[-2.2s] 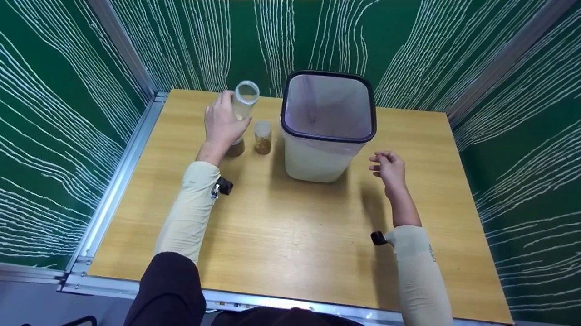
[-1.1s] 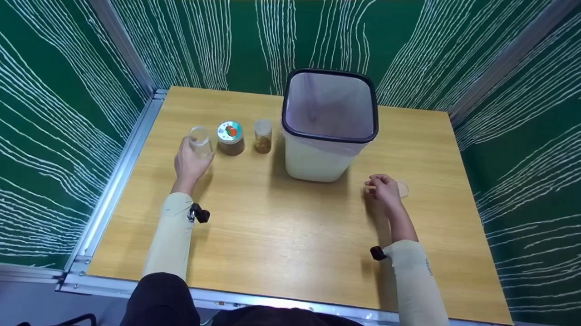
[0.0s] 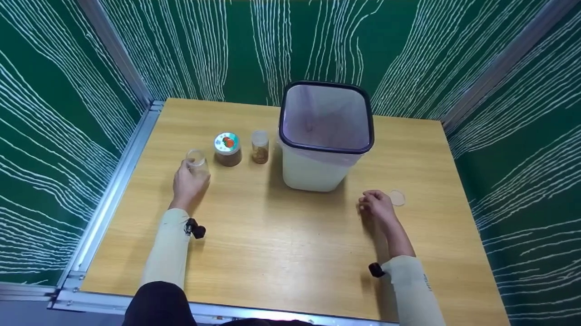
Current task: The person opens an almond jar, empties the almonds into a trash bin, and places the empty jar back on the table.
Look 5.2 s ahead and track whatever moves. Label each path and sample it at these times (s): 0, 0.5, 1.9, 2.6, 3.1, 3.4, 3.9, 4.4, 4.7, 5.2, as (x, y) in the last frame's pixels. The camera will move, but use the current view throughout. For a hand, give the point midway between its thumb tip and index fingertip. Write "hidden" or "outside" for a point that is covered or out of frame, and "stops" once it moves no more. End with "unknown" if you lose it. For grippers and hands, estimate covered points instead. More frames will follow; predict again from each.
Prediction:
left hand: (212, 165) (211, 168) (232, 184) (256, 165) (261, 158) (267, 156) (271, 150) stops
right hand: (376, 192) (373, 196) (352, 195) (343, 201) (340, 202) (336, 204) (333, 205) stops

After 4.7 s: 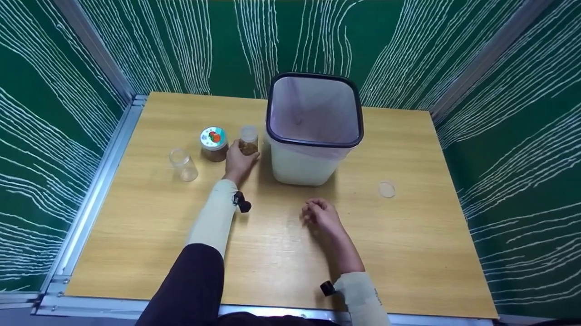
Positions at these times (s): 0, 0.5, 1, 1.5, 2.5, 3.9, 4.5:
slim clear jar of almonds: (249, 142) (248, 142) (247, 156) (256, 173) (280, 194) (295, 200) (300, 201)
translucent almond jar lid: (249, 132) (250, 131) (251, 145) (262, 163) (297, 190) (318, 198) (322, 200)
left hand: (264, 146) (263, 146) (261, 158) (269, 175) (290, 192) (300, 201) (304, 200)
right hand: (320, 201) (321, 201) (322, 199) (324, 199) (325, 193) (327, 196) (331, 196)

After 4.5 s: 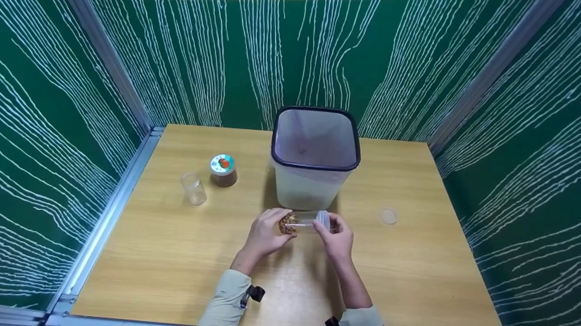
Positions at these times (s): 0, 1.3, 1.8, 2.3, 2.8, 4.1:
slim clear jar of almonds: (301, 222) (296, 228) (296, 231) (296, 233) (296, 235) (296, 239)
translucent almond jar lid: (322, 221) (317, 226) (319, 227) (318, 231) (320, 232) (320, 237)
left hand: (305, 222) (299, 226) (301, 229) (301, 231) (301, 232) (302, 237)
right hand: (330, 218) (325, 218) (330, 226) (328, 229) (330, 224) (332, 225)

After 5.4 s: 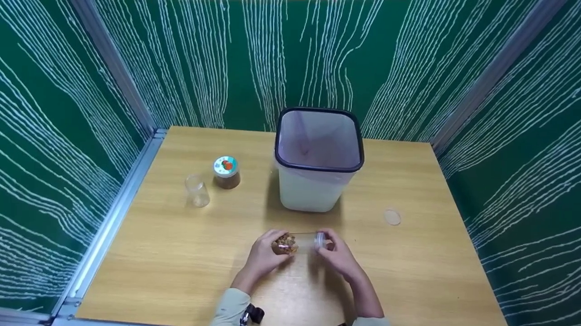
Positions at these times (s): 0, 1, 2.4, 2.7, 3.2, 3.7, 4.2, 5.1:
slim clear jar of almonds: (296, 244) (299, 248) (283, 226) (274, 217) (262, 190) (259, 175) (260, 166) (261, 166)
translucent almond jar lid: (320, 242) (319, 244) (323, 240) (324, 244) (325, 247) (324, 250) (326, 250) (334, 255)
left hand: (302, 241) (303, 247) (294, 228) (287, 219) (277, 194) (273, 180) (274, 172) (275, 173)
right hand: (328, 238) (325, 241) (331, 236) (331, 239) (333, 243) (334, 246) (338, 247) (343, 251)

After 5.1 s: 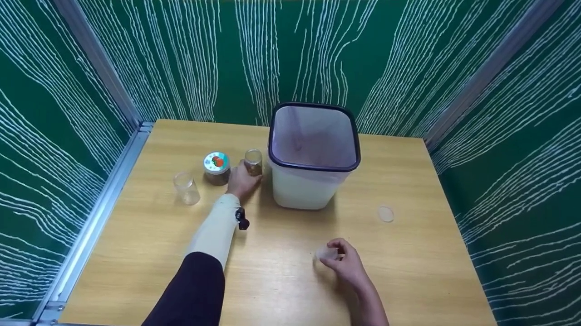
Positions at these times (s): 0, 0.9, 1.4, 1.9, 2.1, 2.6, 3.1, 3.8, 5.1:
translucent almond jar lid: (328, 254) (334, 258) (342, 254) (352, 245) (356, 242) (360, 231) (364, 223) (362, 227) (363, 229)
left hand: (268, 169) (265, 172) (264, 190) (264, 214) (263, 223) (260, 235) (264, 239) (266, 240) (267, 234)
right hand: (336, 250) (341, 248) (346, 248) (360, 240) (365, 237) (369, 226) (373, 218) (372, 222) (356, 230)

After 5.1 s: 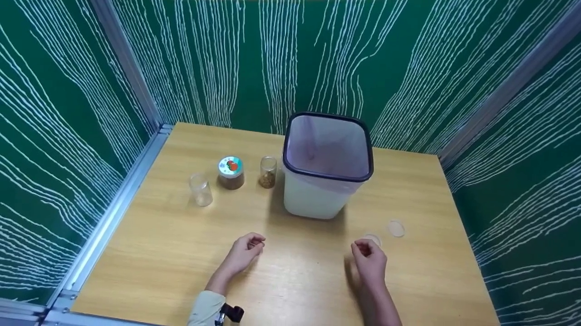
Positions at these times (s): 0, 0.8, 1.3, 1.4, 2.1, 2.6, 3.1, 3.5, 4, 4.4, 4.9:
wide brown jar with colorful printed lid: (231, 172) (231, 172) (231, 172) (231, 172) (231, 171) (231, 170) (233, 171) (237, 176) (247, 194) (264, 208) (288, 228)
left hand: (276, 240) (266, 207) (251, 184) (248, 181) (244, 175) (244, 172) (249, 174) (250, 178) (260, 196) (274, 210) (296, 228)
right hand: (365, 243) (339, 240) (328, 244) (326, 243) (326, 248) (326, 248) (329, 252) (330, 255) (329, 249) (327, 243) (326, 236)

